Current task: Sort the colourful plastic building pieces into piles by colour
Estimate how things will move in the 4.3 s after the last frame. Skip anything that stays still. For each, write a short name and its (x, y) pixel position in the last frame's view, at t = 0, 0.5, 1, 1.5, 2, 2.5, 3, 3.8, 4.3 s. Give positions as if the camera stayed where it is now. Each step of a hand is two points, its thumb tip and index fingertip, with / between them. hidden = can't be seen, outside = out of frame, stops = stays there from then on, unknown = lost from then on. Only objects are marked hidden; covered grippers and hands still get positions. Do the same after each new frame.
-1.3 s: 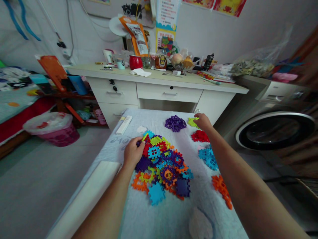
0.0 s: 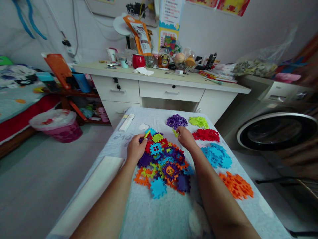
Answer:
lime green building piece: (176, 133) (175, 141) (184, 124) (201, 120) (200, 121) hidden hidden hidden hidden
lime green square piece: (158, 137) (158, 137) (158, 137) (158, 137) (158, 137) (158, 137) (157, 138) (173, 140) (174, 139)
left hand: (145, 139)/(146, 137) (146, 139)/(146, 137) (146, 138)/(146, 137) (146, 139)/(146, 137) (146, 139)/(146, 137) (147, 138)/(146, 137) (143, 135)/(146, 137) (137, 132)/(144, 133) (138, 133)/(141, 134)
right hand: (181, 136)/(176, 133) (178, 145)/(175, 138) (188, 129)/(185, 123) (205, 121)/(206, 117) (208, 120)/(206, 116) (179, 131)/(176, 131) (160, 138)/(160, 136) (180, 144)/(174, 139) (177, 146)/(173, 137)

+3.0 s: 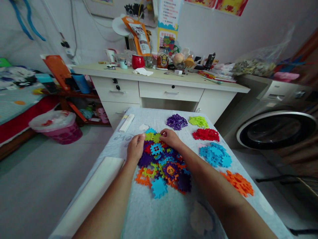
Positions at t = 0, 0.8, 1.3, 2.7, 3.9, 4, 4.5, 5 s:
lime green square piece: (157, 138) (173, 140) (174, 139) (199, 119) (200, 120) hidden hidden hidden
right hand: (160, 139)/(160, 136) (180, 144)/(174, 139) (177, 146)/(173, 137) (204, 121)/(202, 118) (170, 138)/(168, 134) (172, 137)/(170, 136) (170, 151)/(168, 146) (170, 148)/(167, 141)

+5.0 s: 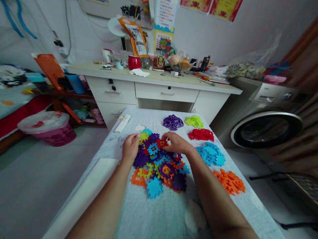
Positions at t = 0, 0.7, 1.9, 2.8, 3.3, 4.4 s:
red window piece: (162, 143) (208, 129) (206, 133) hidden hidden hidden
purple building piece: hidden (174, 153) (171, 153) (179, 130) (179, 124) hidden
right hand: (165, 149)/(163, 142) (207, 132)/(208, 129) (167, 160)/(163, 147) (176, 133)/(179, 127) (177, 126)/(181, 124) (178, 147)/(178, 145)

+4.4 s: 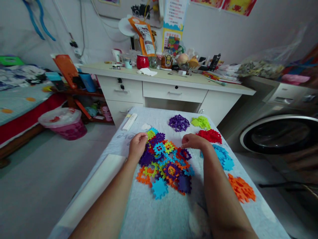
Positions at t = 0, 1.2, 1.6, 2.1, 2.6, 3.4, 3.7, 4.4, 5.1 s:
purple frame piece: (184, 153) (181, 144) (177, 131) (178, 125) hidden hidden hidden hidden hidden
red frame piece: (181, 153) (181, 153) (181, 153) (181, 153) (180, 151) (195, 135) (200, 134) (197, 136) (197, 136)
right hand: (184, 147)/(184, 145) (184, 144)/(184, 143) (179, 130)/(179, 129) (177, 128)/(177, 125) (182, 147)/(179, 145) (198, 134)/(196, 132) (205, 134)/(203, 132) (199, 133)/(197, 132) (171, 153)/(167, 143)

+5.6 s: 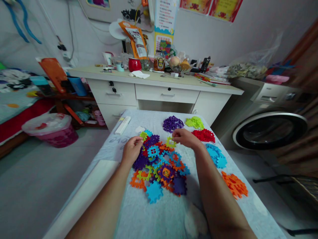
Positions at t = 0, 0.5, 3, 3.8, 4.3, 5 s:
lime green square piece: (144, 135) (144, 135) (144, 135) (140, 138) (152, 127) (197, 120)
lime green window piece: (171, 142) (196, 120) (195, 121) (194, 122) hidden hidden
left hand: (142, 141)/(143, 139) (142, 141)/(143, 140) (142, 141)/(143, 140) (126, 135)/(130, 134) (128, 135)/(132, 134) (132, 136)/(134, 135)
right hand: (174, 139)/(174, 139) (199, 120)/(198, 118) (198, 118)/(196, 118) (146, 141)/(139, 137) (155, 128)/(154, 130) (200, 118)/(199, 117)

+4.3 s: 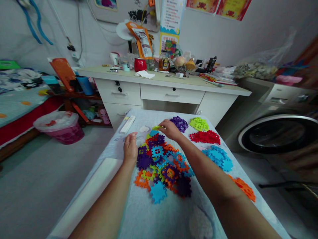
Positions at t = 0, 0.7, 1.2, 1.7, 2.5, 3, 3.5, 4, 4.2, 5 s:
lime green square piece: (157, 127) (202, 121) (200, 122) hidden hidden hidden hidden hidden hidden hidden
orange building piece: (169, 148) (169, 148) (169, 148) (169, 148) (168, 145) (191, 133) (226, 167) (243, 194) (239, 197) hidden
left hand: (133, 135)/(136, 134) (137, 135)/(139, 135) (139, 137)/(140, 136) (139, 137)/(140, 135) (141, 136)/(142, 135) (142, 137)/(142, 136) (148, 143)/(147, 140) (148, 145)/(148, 143) stops
right hand: (160, 129)/(159, 130) (204, 120)/(204, 118) (203, 115)/(205, 116) (198, 117)/(200, 115) (171, 149)/(168, 145) (191, 138)/(190, 133) (224, 171)/(219, 164) (243, 198)/(235, 190) (241, 205)/(234, 195) (209, 186)/(203, 178)

